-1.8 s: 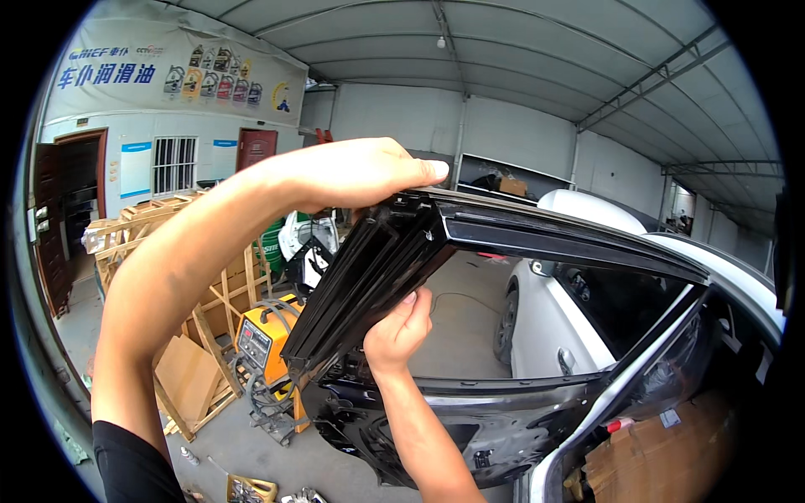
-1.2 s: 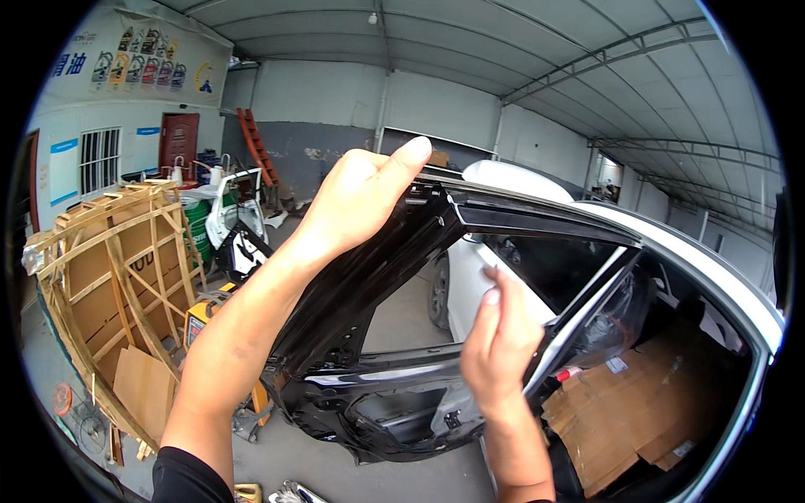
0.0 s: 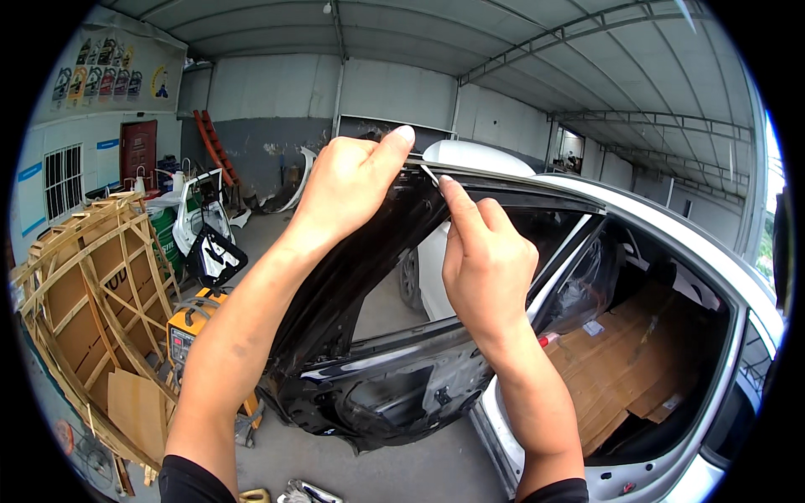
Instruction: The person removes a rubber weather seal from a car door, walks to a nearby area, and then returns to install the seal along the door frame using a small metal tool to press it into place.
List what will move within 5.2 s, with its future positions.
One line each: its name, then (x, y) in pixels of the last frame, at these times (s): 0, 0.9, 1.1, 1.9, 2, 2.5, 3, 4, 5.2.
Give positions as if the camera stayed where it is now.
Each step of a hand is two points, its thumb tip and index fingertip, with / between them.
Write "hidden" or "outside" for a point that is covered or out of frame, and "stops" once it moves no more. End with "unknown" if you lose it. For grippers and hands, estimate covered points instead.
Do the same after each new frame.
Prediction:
black car door: (396, 352) (403, 354) (405, 356) (414, 353) (414, 349) (406, 330) (401, 325) (403, 326) (410, 325)
small flathead screwdriver: (436, 184) (428, 182) (421, 181) (416, 179) (412, 175) (408, 172) (415, 167) (408, 170) (413, 175)
left hand: (405, 134)/(375, 189) (402, 147)/(400, 178) (405, 155)/(383, 187) (390, 145)/(395, 172) (388, 146)/(392, 170) (392, 147)/(393, 173) (419, 153)/(379, 189) (365, 151)/(378, 186) (365, 148)/(383, 172)
right hand: (460, 224)/(449, 182) (443, 225)/(440, 182) (438, 224)/(434, 183) (438, 216)/(428, 181) (434, 219)/(425, 178) (433, 204)/(421, 172) (448, 195)/(431, 169) (442, 199)/(435, 180) (433, 207)/(432, 181)

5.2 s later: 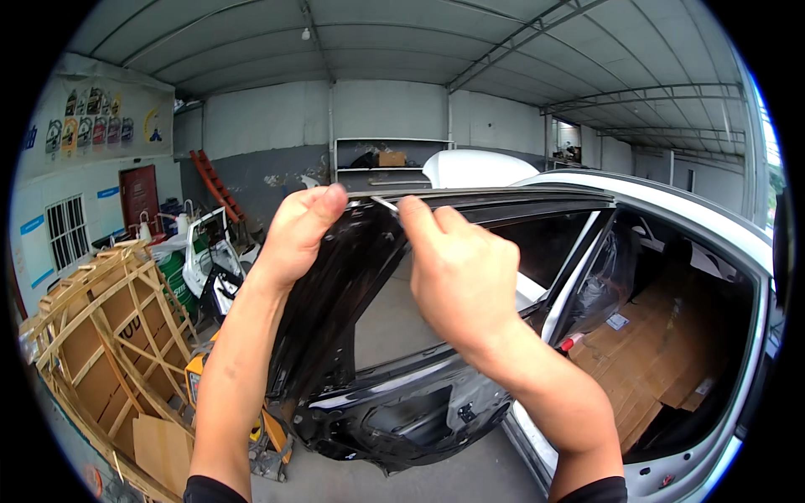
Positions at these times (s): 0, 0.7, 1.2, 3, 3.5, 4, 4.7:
black car door: (413, 375) (422, 375) (443, 405) (508, 327) (583, 275) (593, 278) (606, 272)
small flathead screwdriver: (395, 209) (398, 215) (386, 218) (615, 194) (615, 198) (613, 208) (613, 210)
left hand: (335, 188)/(364, 209) (348, 179)/(350, 232) (353, 176)/(356, 193) unknown
right hand: (423, 242)/(418, 213) (424, 243)/(419, 216) (419, 260)/(427, 251) (612, 197)/(607, 193) (610, 198)/(602, 192) (607, 200)/(602, 200) (612, 213)/(608, 211)

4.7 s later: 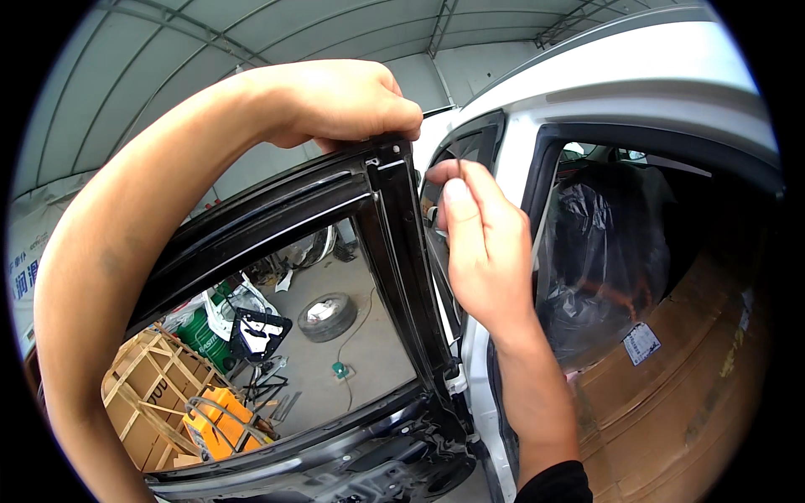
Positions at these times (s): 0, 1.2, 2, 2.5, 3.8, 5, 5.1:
black car door: (308, 446) (266, 428) (259, 428) (258, 437) (257, 432) (275, 434) (276, 432)
small flathead screwdriver: (459, 174) (413, 141) (423, 141) (429, 141) (416, 142) (406, 170) (402, 175)
left hand: (415, 129)/(396, 157) (402, 124)/(378, 152) (423, 127)/(385, 154) (412, 129)/(387, 153) (400, 130)/(373, 155) (401, 138)/(405, 158) (403, 140)/(404, 158)
right hand: (448, 188)/(439, 186) (434, 142)/(449, 141) (444, 138)/(453, 135) (460, 147)/(461, 136) (446, 142)/(448, 135) (408, 183)/(431, 192) (405, 186)/(429, 198)

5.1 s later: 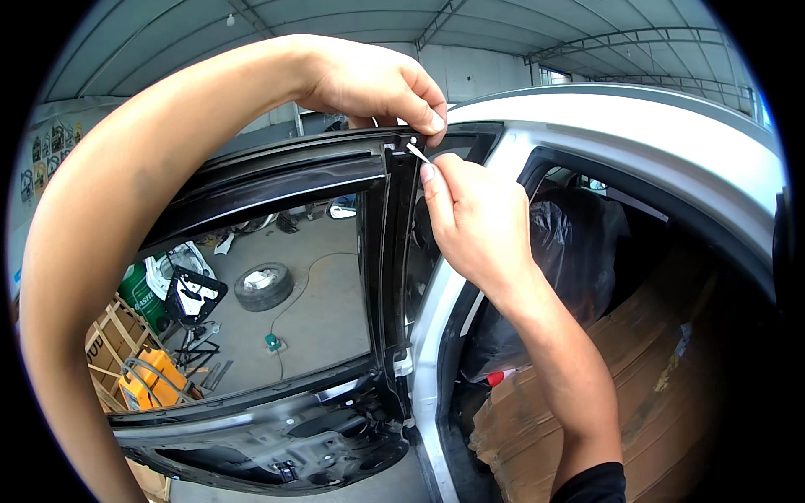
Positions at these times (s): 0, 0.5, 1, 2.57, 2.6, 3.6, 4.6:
black car door: (262, 402) (261, 397) (258, 395) (284, 410) (285, 409) (283, 403) (277, 406)
left hand: (436, 130)/(427, 145) (441, 135)/(424, 148) (435, 129)/(393, 146) (427, 117)/(396, 144) (426, 118)/(396, 143) (446, 123)/(408, 158) (433, 127)/(409, 165)
right hand: (428, 171)/(443, 186) (420, 168)/(420, 196) (420, 164)/(415, 199) (443, 156)/(449, 162) (441, 157)/(447, 163) (437, 149)/(454, 164) (431, 152)/(458, 159)

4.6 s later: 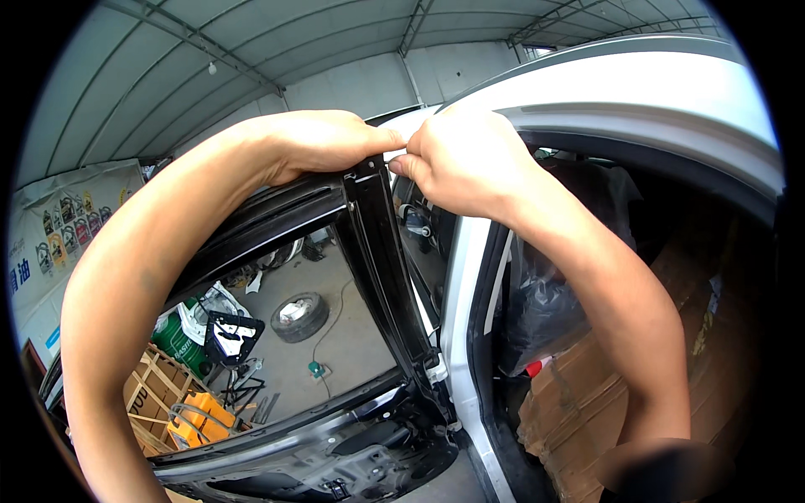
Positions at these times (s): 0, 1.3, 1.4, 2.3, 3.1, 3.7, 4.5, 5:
black car door: (297, 423) (277, 423) (276, 423) (267, 417) (277, 408) (277, 405) (239, 460) (205, 494)
small flathead screwdriver: (387, 163) (402, 153) (399, 152) hidden (395, 175) (387, 175) hidden hidden
left hand: (396, 141)/(384, 181) (400, 141)/(376, 173) (402, 141)/(375, 173) (407, 151)/(379, 175) (394, 143)/(367, 169) (394, 143)/(368, 170) (424, 135)/(381, 162) unknown
right hand: (400, 164)/(432, 164) (414, 151)/(449, 154) (419, 149)/(450, 153) (440, 153)/(452, 157) (396, 187)/(415, 200) (387, 182)/(397, 212) (420, 268)/(428, 289) (245, 428)/(241, 413)

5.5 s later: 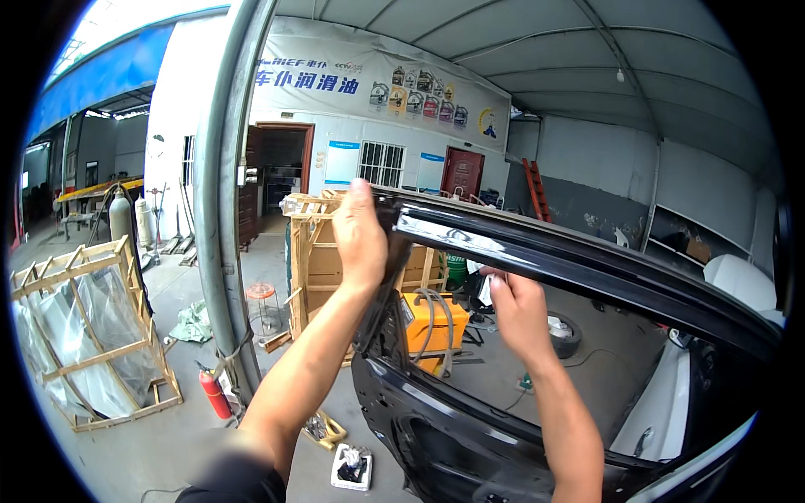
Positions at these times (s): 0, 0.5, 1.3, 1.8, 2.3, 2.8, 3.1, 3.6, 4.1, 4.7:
black car door: (491, 425) (469, 396) (460, 398) (457, 396) (450, 392) (451, 390) (450, 390) (452, 389) (463, 389) (459, 384)
small flathead screwdriver: hidden hidden (425, 226) (419, 224) (407, 167) hidden hidden hidden hidden hidden
left hand: (363, 179)/(379, 192) (364, 172)/(387, 182) (363, 165)/(366, 168) (358, 173)/(366, 172) (358, 179)/(365, 176) (356, 178)/(371, 179) (362, 172)/(374, 179) (370, 167)/(371, 185) (386, 165)/(383, 178) (397, 170)/(401, 180)
right hand: (495, 281)/(487, 278) (421, 237)/(417, 219) (402, 196)/(386, 179) (388, 188)/(366, 165) (371, 180)/(360, 163) (386, 177)/(379, 160) (387, 180)/(385, 166) (404, 197)/(398, 174) (423, 224)/(418, 229) (439, 296)/(441, 294)

